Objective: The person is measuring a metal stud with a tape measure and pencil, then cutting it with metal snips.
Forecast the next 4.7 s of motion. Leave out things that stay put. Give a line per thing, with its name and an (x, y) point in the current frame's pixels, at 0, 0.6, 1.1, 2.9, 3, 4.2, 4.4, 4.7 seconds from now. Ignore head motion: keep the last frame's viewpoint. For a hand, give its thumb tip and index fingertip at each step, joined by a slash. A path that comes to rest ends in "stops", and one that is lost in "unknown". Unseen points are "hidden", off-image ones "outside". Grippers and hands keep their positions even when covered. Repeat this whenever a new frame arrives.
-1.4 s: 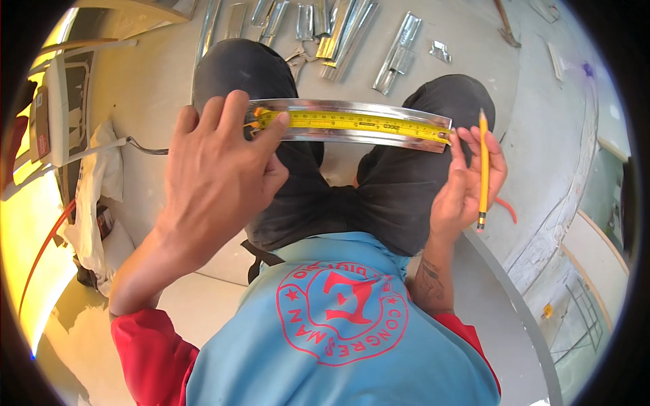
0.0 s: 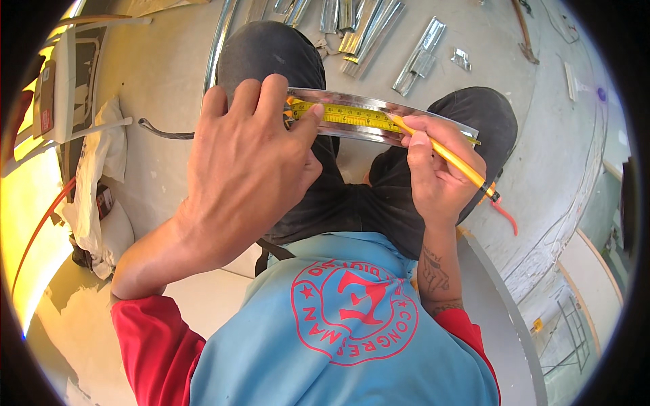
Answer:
short silver metal stud: (371, 119) (371, 118) (371, 116) (349, 109) (349, 109) (480, 130) (482, 129) (486, 130)
yellow and black tape measure: (288, 112) (291, 112) (289, 110) (300, 239) (297, 238) (292, 231) stops
yellow pencil: (443, 153) (440, 151) (440, 148) (468, 151) (452, 149) (530, 310) (499, 232) (481, 188)
steel try square: hidden hidden hidden (451, 142) (446, 138) (576, 257) (512, 133) (500, 100)
left hand: (291, 145)/(313, 109) (293, 146)/(314, 107) (291, 145)/(314, 107) (286, 243)/(292, 198) (287, 243)/(295, 201) (465, 143)/(501, 111) (461, 126)/(509, 100) (462, 160)/(504, 110)
right hand: (415, 132)/(413, 118) (413, 130)/(410, 114) (413, 126)/(409, 115) (461, 147)/(458, 152) (447, 146)/(446, 152) (536, 284)/(535, 275) (486, 198)/(482, 200) (467, 163)/(455, 175)

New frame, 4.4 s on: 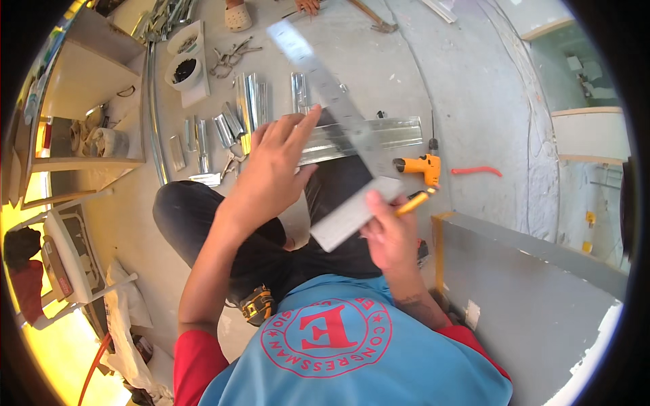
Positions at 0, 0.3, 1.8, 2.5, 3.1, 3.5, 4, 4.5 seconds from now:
yellow pencil: (411, 204) (369, 186) (402, 120) (392, 153) (382, 161) (380, 162) (373, 167) (377, 201)
steel try square: (347, 127) (322, 114) (318, 106) (311, 107) (304, 105) stops
left hand: (309, 161)/(317, 111) (326, 183)/(323, 120) (326, 177)/(327, 112) (318, 191)/(327, 128) stops
right hand: (371, 191)/(376, 193) (338, 180)/(340, 194) (373, 101)/(365, 91) (369, 135)/(365, 123) (355, 143)/(353, 133) (354, 141)/(351, 131) (352, 148)/(348, 137) (355, 168)/(351, 155)

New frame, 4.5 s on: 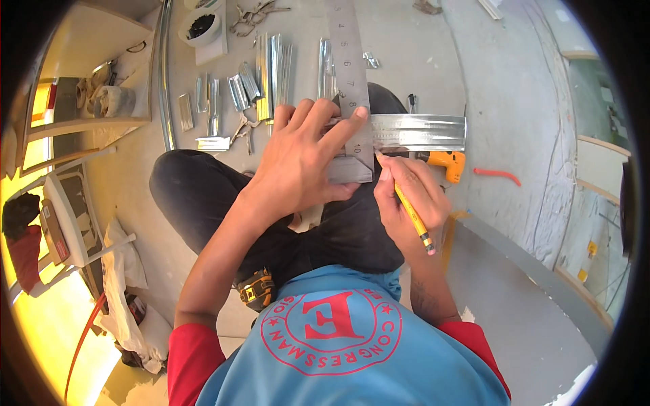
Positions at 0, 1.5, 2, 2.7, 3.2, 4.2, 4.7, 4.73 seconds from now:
short silver metal stud: (380, 133) (351, 42) (339, 58) (151, 17) outside (423, 1) (451, 14) (446, 12)
yellow pencil: (406, 205) (421, 141) hidden hidden hidden hidden hidden hidden
steel try square: (352, 89) (433, 125) (409, 111) hidden hidden hidden hidden hidden
yellow-handled metal snips: (413, 217) (413, 217) (413, 217) (428, 215) (357, 221) (378, 283) (368, 305) (362, 308)
left hand: (343, 180)/(364, 113) (316, 79)/(300, 50) (327, 74)/(320, 41) (167, 23)/(165, 26) (256, 36)/(219, 24) (329, 71)/outside (358, 88)/(289, 38) (364, 89)/(292, 38)
right hand: (387, 161)/(387, 148) (411, 140)/(409, 148) (410, 181)/(421, 174) (439, 206)/(448, 199) (375, 222)/(430, 176) (372, 219)/(404, 149) (364, 223)/(407, 135) (364, 224)/(408, 135)

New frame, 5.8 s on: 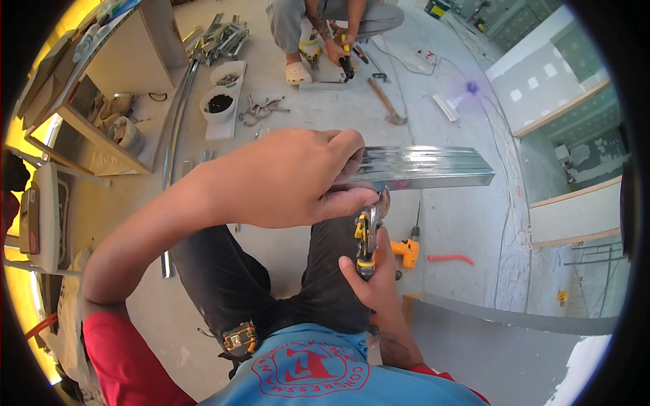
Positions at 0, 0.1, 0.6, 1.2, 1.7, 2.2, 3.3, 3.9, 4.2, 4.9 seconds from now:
short silver metal stud: (396, 168) (397, 169) (398, 165) (399, 159) (401, 168) (403, 167) (307, 91) (405, 130) (402, 136) (405, 139)
yellow-handled metal snips: (368, 233) (368, 231) (370, 227) (370, 224) (370, 223) (369, 220) (411, 193) (383, 212) (381, 213) (377, 212)
left hand: (357, 197)/(343, 157) (347, 195)/(344, 160) (316, 172)/(340, 151) (321, 162)/(342, 145) (320, 169)/(342, 149) (323, 166)/(341, 152) (292, 143)/(266, 116) (379, 156)/(353, 120) (383, 162)/(354, 131) (375, 170)/(361, 126)
right hand: (341, 261)/(368, 219) (341, 253)/(367, 217) (350, 245)/(361, 218) (344, 242)/(363, 216) (344, 226)/(361, 220) (346, 218)/(362, 224) (396, 214)/(414, 196) (353, 241)/(378, 201) (353, 242)/(379, 196) (346, 244)/(374, 196)

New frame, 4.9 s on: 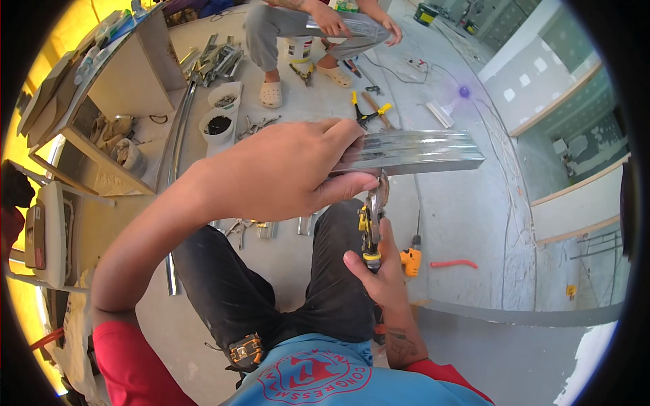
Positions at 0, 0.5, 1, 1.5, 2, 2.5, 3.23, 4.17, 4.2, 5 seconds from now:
short silver metal stud: (389, 152) (389, 159) (385, 153) (389, 154) (391, 164) (360, 135) (243, 95) (298, 134) (296, 131) (252, 88)
yellow-handled metal snips: (372, 223) (367, 221) (366, 218) (367, 216) (367, 217) (355, 193) (296, 130) (327, 128) (327, 125) (330, 136)
left hand: (362, 184)/(347, 143) (356, 197)/(344, 151) (333, 176)/(339, 143) (324, 168)/(338, 145) (322, 178)/(339, 151) (319, 164)/(323, 113) (228, 115)/(214, 108) (292, 140)/(280, 125) (293, 139)/(280, 123) (255, 116)/(244, 82)
right hand: (344, 256)/(369, 209) (345, 237)/(361, 208) (340, 237)/(358, 211) (343, 225)/(358, 209) (346, 220)/(361, 220) (342, 205)/(359, 202) (283, 160)/(304, 147) (314, 162)/(330, 154) (316, 162)/(331, 153) (314, 168)/(311, 162)

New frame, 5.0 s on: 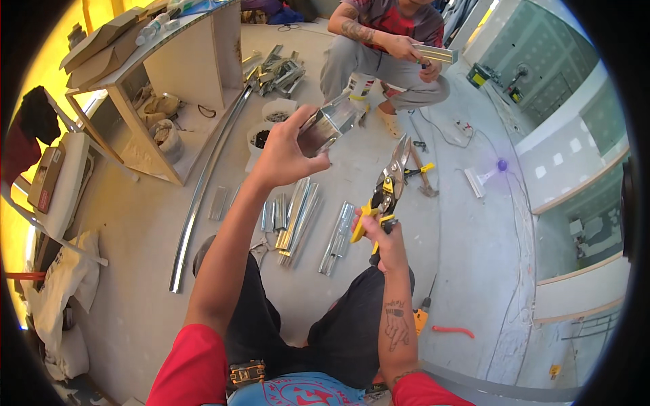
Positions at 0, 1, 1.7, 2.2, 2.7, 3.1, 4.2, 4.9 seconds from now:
short silver metal stud: (330, 122) (337, 148) (349, 156) (351, 154) (357, 160) (361, 166) (352, 171) (329, 149)
yellow-handled metal snips: (386, 191) (358, 203) (364, 201) (365, 202) (368, 203) (370, 205) (368, 203) (364, 190)
left hand: (325, 153)/(322, 113) (321, 164)/(336, 127) (330, 166)/(348, 135) (331, 167)/(348, 130) (335, 174)/(354, 137) (340, 182)/(360, 144) (334, 195)/(374, 133) (335, 170)/(341, 136)
right hand: (364, 219)/(359, 210) (346, 237)/(356, 203) (347, 226)/(355, 210) (350, 222)/(360, 225) (352, 221)/(361, 224) (355, 220)/(363, 220) (355, 224)/(368, 225) (362, 216)/(378, 223)

